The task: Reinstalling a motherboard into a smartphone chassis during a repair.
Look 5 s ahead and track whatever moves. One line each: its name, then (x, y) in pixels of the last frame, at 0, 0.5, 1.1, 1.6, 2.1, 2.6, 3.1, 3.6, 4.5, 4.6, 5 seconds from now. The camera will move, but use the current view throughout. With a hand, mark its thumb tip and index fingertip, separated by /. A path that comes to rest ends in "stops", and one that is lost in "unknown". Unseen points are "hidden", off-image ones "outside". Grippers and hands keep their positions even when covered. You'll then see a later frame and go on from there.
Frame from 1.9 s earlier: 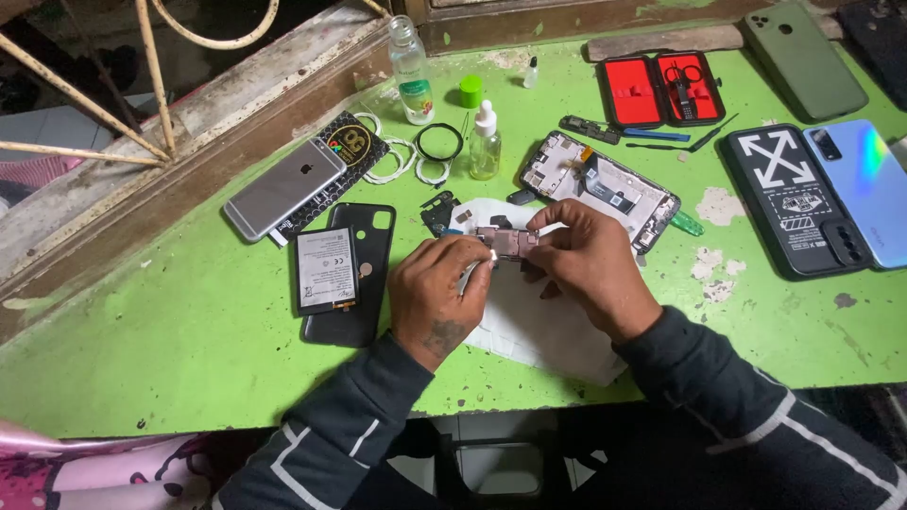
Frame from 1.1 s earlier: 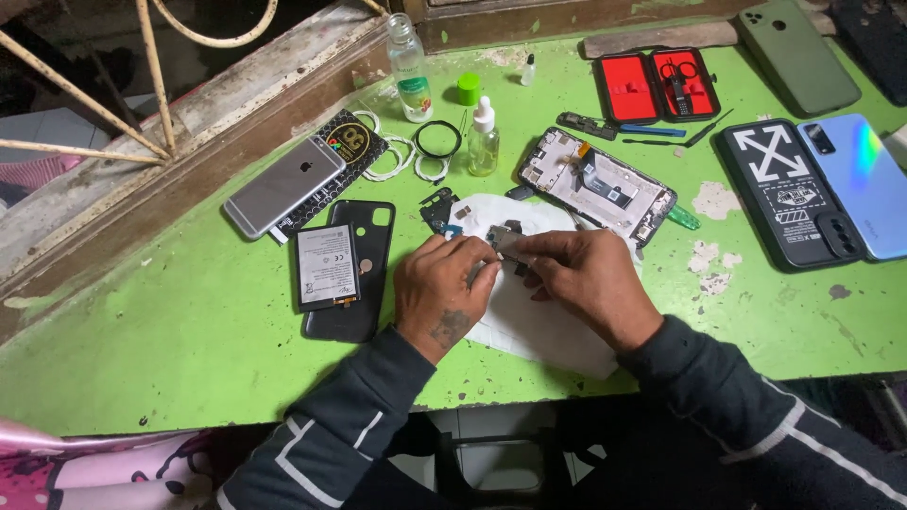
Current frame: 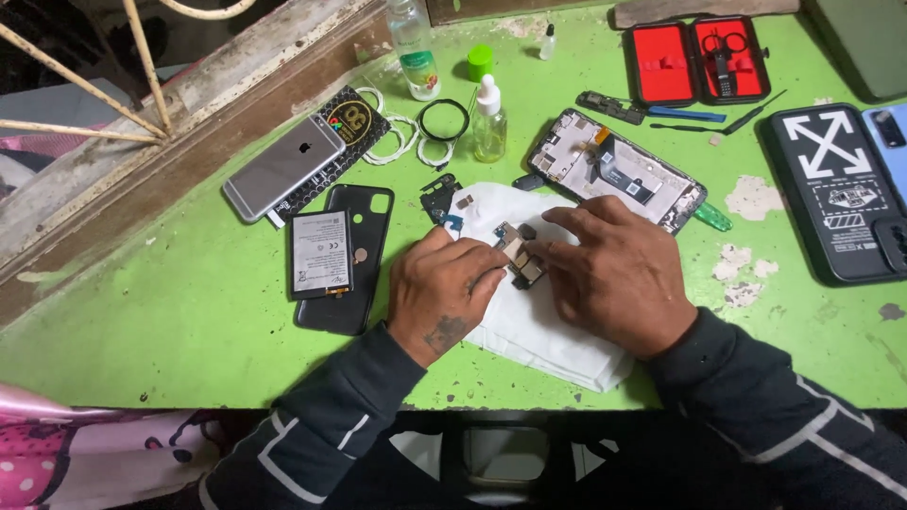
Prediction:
right hand: (553, 260)/(535, 249) (559, 271)/(550, 258) (553, 273)/(552, 261) (553, 277)/(552, 265) (553, 278)/(550, 263) (552, 277)/(550, 264) (552, 279)/(549, 262) stops

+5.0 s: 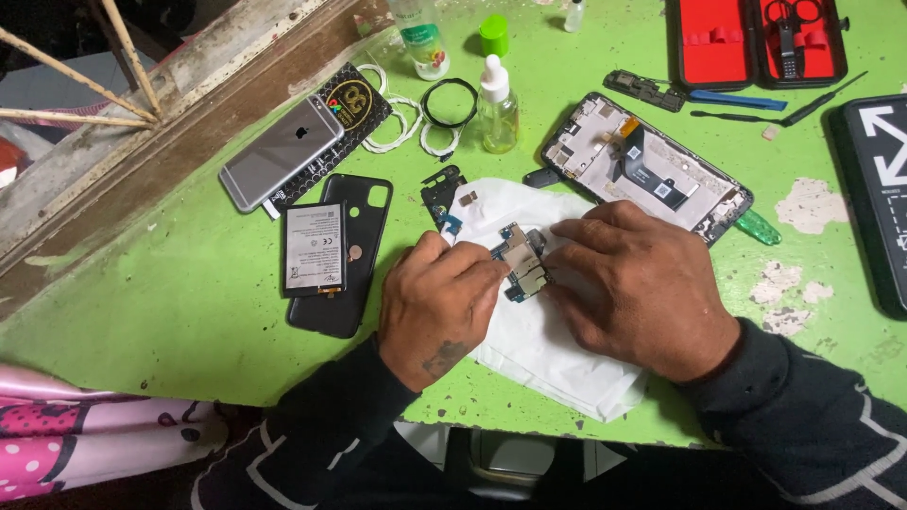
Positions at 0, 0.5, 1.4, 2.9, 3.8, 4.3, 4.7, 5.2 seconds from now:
right hand: (555, 288)/(552, 264) (555, 285)/(551, 262) (556, 287)/(553, 264) (558, 287)/(528, 254) stops

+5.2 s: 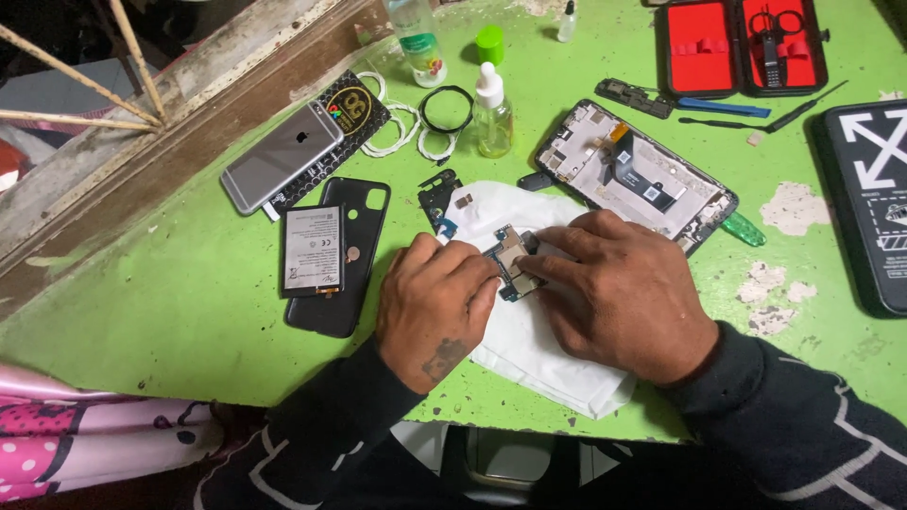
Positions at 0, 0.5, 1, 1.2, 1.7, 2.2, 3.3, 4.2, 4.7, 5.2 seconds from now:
left hand: (496, 275)/(493, 275) (491, 280)/(484, 279) (486, 281)/(486, 286) (480, 275)/(489, 278) (484, 263)/(496, 255) (498, 276)/(503, 254) (500, 274)/(505, 273) (500, 268)/(506, 266) stops
right hand: (548, 293)/(522, 263) (546, 294)/(522, 261) (543, 294)/(519, 261) (543, 294)/(519, 261) (543, 296)/(519, 260) (522, 281)/(513, 274) (528, 272)/(532, 267) (560, 261)/(541, 260) stops

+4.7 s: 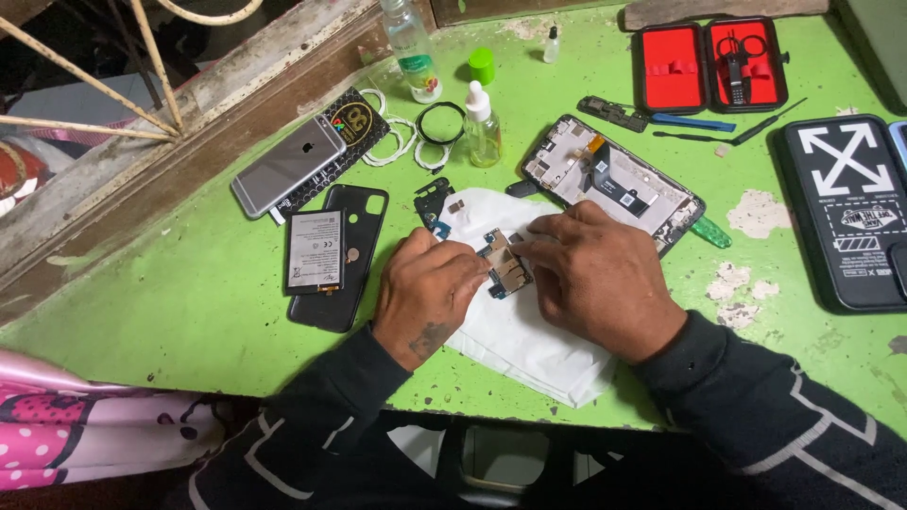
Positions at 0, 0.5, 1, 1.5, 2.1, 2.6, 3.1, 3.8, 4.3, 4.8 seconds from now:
left hand: (491, 268)/(490, 267) (490, 269)/(493, 266) (484, 271)/(491, 270) (481, 276)/(492, 273) (475, 281)/(481, 284) (474, 271)/(483, 272) (477, 274)/(483, 270) (487, 280)/(489, 276) (482, 275)/(487, 267) (482, 278)/(477, 269)

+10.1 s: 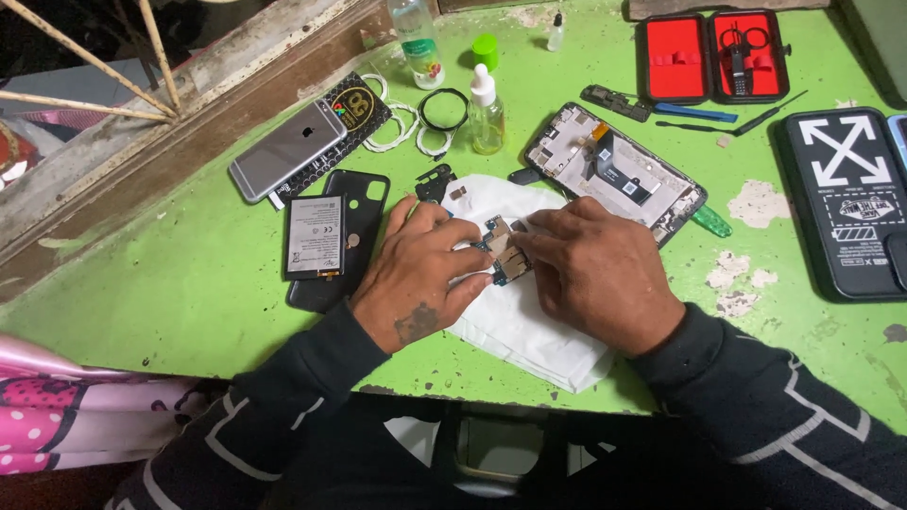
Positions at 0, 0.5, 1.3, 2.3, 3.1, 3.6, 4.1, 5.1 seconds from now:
left hand: (488, 276)/(484, 268) (485, 270)/(475, 267) (484, 255)/(479, 253) (502, 267)/(477, 264) (494, 261)/(490, 250) (510, 287)/(516, 195) (511, 280)/(521, 192) (513, 271)/(527, 194)
right hand: (538, 254)/(523, 249) (534, 259)/(523, 249) (539, 258)/(522, 247) (536, 260)/(523, 249) (535, 253)/(520, 243) (545, 255)/(527, 237) (547, 258)/(534, 251) (526, 248)/(521, 218)

